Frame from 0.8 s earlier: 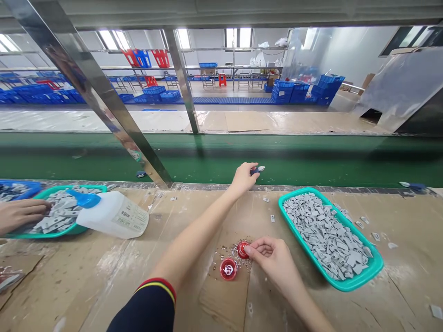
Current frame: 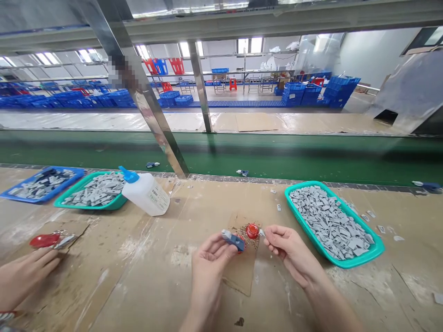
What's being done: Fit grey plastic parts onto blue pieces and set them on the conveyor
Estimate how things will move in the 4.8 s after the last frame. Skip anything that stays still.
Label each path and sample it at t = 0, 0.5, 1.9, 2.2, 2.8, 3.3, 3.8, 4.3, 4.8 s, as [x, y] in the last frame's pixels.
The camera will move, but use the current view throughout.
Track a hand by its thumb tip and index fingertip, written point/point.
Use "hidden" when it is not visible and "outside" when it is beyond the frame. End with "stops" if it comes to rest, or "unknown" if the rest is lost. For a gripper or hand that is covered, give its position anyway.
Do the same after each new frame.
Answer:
white glue bottle with blue nozzle: [146, 193] [146, 193] [146, 193] [146, 193] [189, 200] [212, 209] stops
blue piece with grey tip: [233, 240] [248, 250] [143, 164] stops
small grey plastic part: [262, 233] [255, 248] hidden hidden hidden hidden hidden hidden hidden
left hand: [236, 246]/[229, 234] [251, 253]/[243, 240] [235, 174]/[238, 160] [166, 195]/[101, 194] [183, 209]/[183, 193] [202, 213]/[218, 205] stops
right hand: [264, 232]/[264, 239] [257, 247]/[258, 253] [277, 234]/[270, 237] unknown

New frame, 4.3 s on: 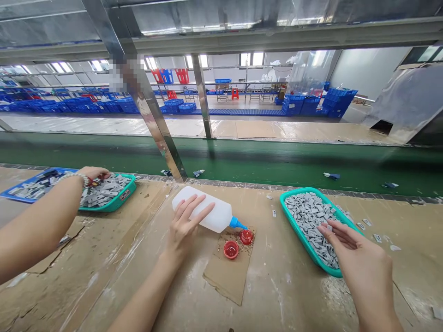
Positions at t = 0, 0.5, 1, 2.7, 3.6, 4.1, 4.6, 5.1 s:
white glue bottle with blue nozzle: [206, 211] [206, 210] [206, 210] [172, 197] [158, 173] [164, 174] stops
blue piece with grey tip: [332, 176] [332, 176] [332, 176] [332, 176] [332, 176] [332, 176] [251, 170] [214, 196]
small grey plastic part: hidden hidden hidden hidden [290, 224] [267, 231] [254, 230] [250, 231]
left hand: [194, 214]/[212, 205] [196, 214]/[212, 207] [197, 214]/[214, 207] [185, 208]/[169, 193] [179, 181]/[147, 176] [256, 169]/[245, 167] [250, 172]/[249, 172] [206, 208]/[212, 205]

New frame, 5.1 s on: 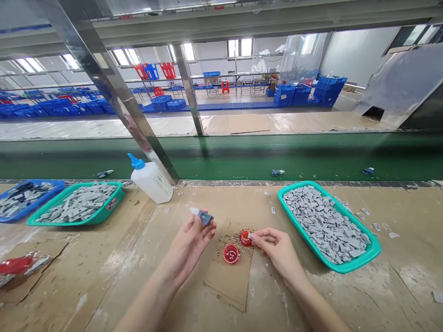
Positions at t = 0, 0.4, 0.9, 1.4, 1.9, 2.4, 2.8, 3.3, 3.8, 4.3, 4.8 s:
blue piece with grey tip: [202, 217] [221, 252] [237, 249] [250, 252] [226, 186] [225, 163] [218, 165] [204, 168] [179, 175] stops
blue piece with grey tip: [278, 172] [278, 172] [278, 172] [278, 172] [278, 172] [278, 172] [246, 159] [237, 169] [248, 213] [205, 228] [207, 229]
small grey plastic part: [251, 235] [257, 241] [248, 258] [253, 267] hidden hidden hidden hidden hidden hidden hidden
small grey plastic part: hidden hidden hidden hidden hidden hidden hidden [292, 201] [274, 229] [250, 234] [250, 235]
left hand: [200, 217]/[207, 212] [228, 257]/[225, 242] [241, 264]/[237, 243] [247, 272]/[249, 248] [220, 192]/[223, 183] [221, 170]/[223, 161] [228, 170]/[229, 165] [223, 174]/[227, 175] [220, 196]/[222, 193] [211, 228]/[208, 219] [220, 234]/[214, 222]
right hand: [253, 234]/[252, 239] [260, 241]/[260, 247] [250, 256]/[252, 262] [249, 263]/[253, 263] [307, 210]/[301, 208] [298, 210]/[298, 210] [294, 205]/[294, 206] [296, 202]/[293, 202] [280, 227]/[276, 229] [253, 234]/[253, 237] [253, 235]/[253, 240]

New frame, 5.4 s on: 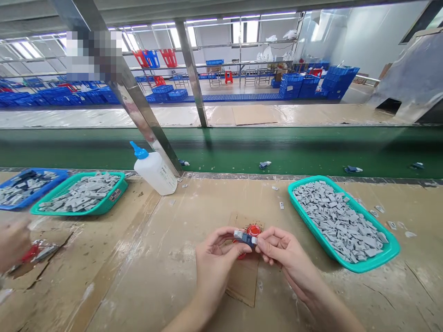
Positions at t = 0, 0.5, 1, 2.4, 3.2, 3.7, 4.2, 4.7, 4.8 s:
blue piece with grey tip: [244, 237] [256, 243] [261, 204] [201, 158] [201, 158] [201, 158] [201, 158] hidden hidden
blue piece with grey tip: [264, 165] [264, 165] [264, 165] [221, 220] [253, 249] [267, 258] [267, 230] [230, 167] [231, 156]
small grey plastic part: [254, 240] [257, 248] hidden hidden hidden hidden hidden hidden hidden
small grey plastic part: hidden hidden hidden [261, 229] [263, 249] [268, 258] [260, 237] hidden hidden
left hand: [248, 245]/[240, 233] [253, 252]/[250, 247] [246, 213]/[240, 196] [224, 228]/[213, 219] [261, 255]/[247, 240] [264, 266]/[262, 245] [262, 235]/[254, 213] [228, 175]/[231, 162] [229, 168]/[230, 153]
right hand: [257, 238]/[259, 246] [256, 247]/[257, 246] [311, 207]/[304, 205] [264, 227]/[262, 231] [268, 246]/[266, 253] [267, 253]/[270, 256] [303, 225]/[284, 232] [337, 210]/[330, 208] [330, 208]/[323, 203]

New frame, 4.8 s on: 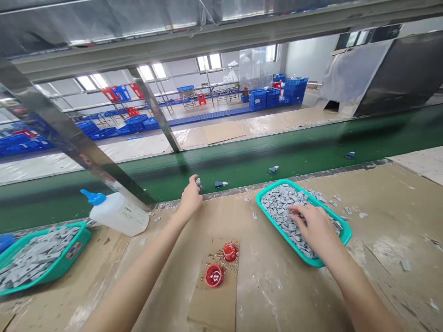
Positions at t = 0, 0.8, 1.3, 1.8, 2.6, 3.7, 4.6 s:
blue piece with grey tip: [198, 183] [187, 192] [187, 192] [187, 192] [187, 192] hidden hidden
blue piece with grey tip: [221, 184] [195, 198] [128, 269] [140, 275] [177, 287] [207, 204] [160, 203]
blue piece with grey tip: [273, 170] [273, 170] [273, 170] [273, 170] [273, 170] [273, 170] [185, 189]
small grey plastic part: hidden hidden [232, 252] [229, 254] [231, 263] hidden hidden
left hand: [200, 194]/[200, 178] [208, 196]/[209, 196] [189, 245]/[189, 229] [205, 252]/[202, 245] [227, 272]/[225, 258] [212, 205]/[219, 192] [191, 193]/[192, 185]
right hand: [293, 214]/[289, 210] [273, 206]/[271, 206] [232, 252]/[237, 256] [229, 254]/[236, 258] [229, 262]/[237, 266] [289, 215]/[285, 211] [262, 226]/[264, 224]

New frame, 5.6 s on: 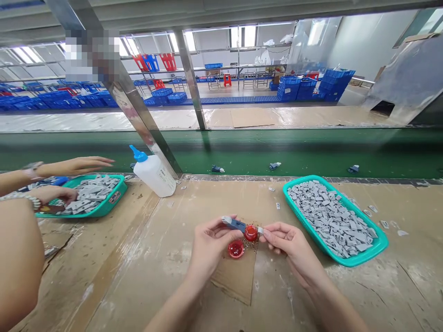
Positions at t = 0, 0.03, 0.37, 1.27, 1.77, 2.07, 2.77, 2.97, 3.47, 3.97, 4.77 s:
blue piece with grey tip: [235, 223] [237, 226] [250, 234] [241, 194] [235, 158] [231, 160] [209, 167] stops
blue piece with grey tip: [275, 165] [275, 165] [275, 165] [275, 165] [275, 165] [258, 154] [238, 197] [214, 217] [247, 247] [256, 249] [272, 238]
small grey plastic part: [260, 230] [260, 230] [257, 235] [231, 200] hidden hidden hidden hidden hidden hidden hidden
small grey plastic part: hidden hidden hidden hidden hidden hidden [257, 230] [259, 229] [258, 247] [261, 251] [272, 246]
left hand: [243, 232]/[237, 217] [245, 234]/[239, 218] [254, 243]/[250, 225] [235, 199]/[231, 184] [232, 164]/[232, 153] [240, 163]/[240, 157] [230, 200]/[229, 191] [214, 222]/[208, 212] [252, 252]/[241, 239] [261, 256]/[251, 244] [277, 256]/[271, 234]
right hand: [264, 232]/[263, 234] [265, 232]/[264, 235] [262, 235]/[260, 239] [313, 204]/[309, 203] [307, 195]/[307, 200] [296, 209]/[290, 211] [259, 228]/[258, 234] [263, 228]/[261, 234] [263, 244]/[262, 251] [262, 247]/[265, 251] [276, 244]/[275, 256]

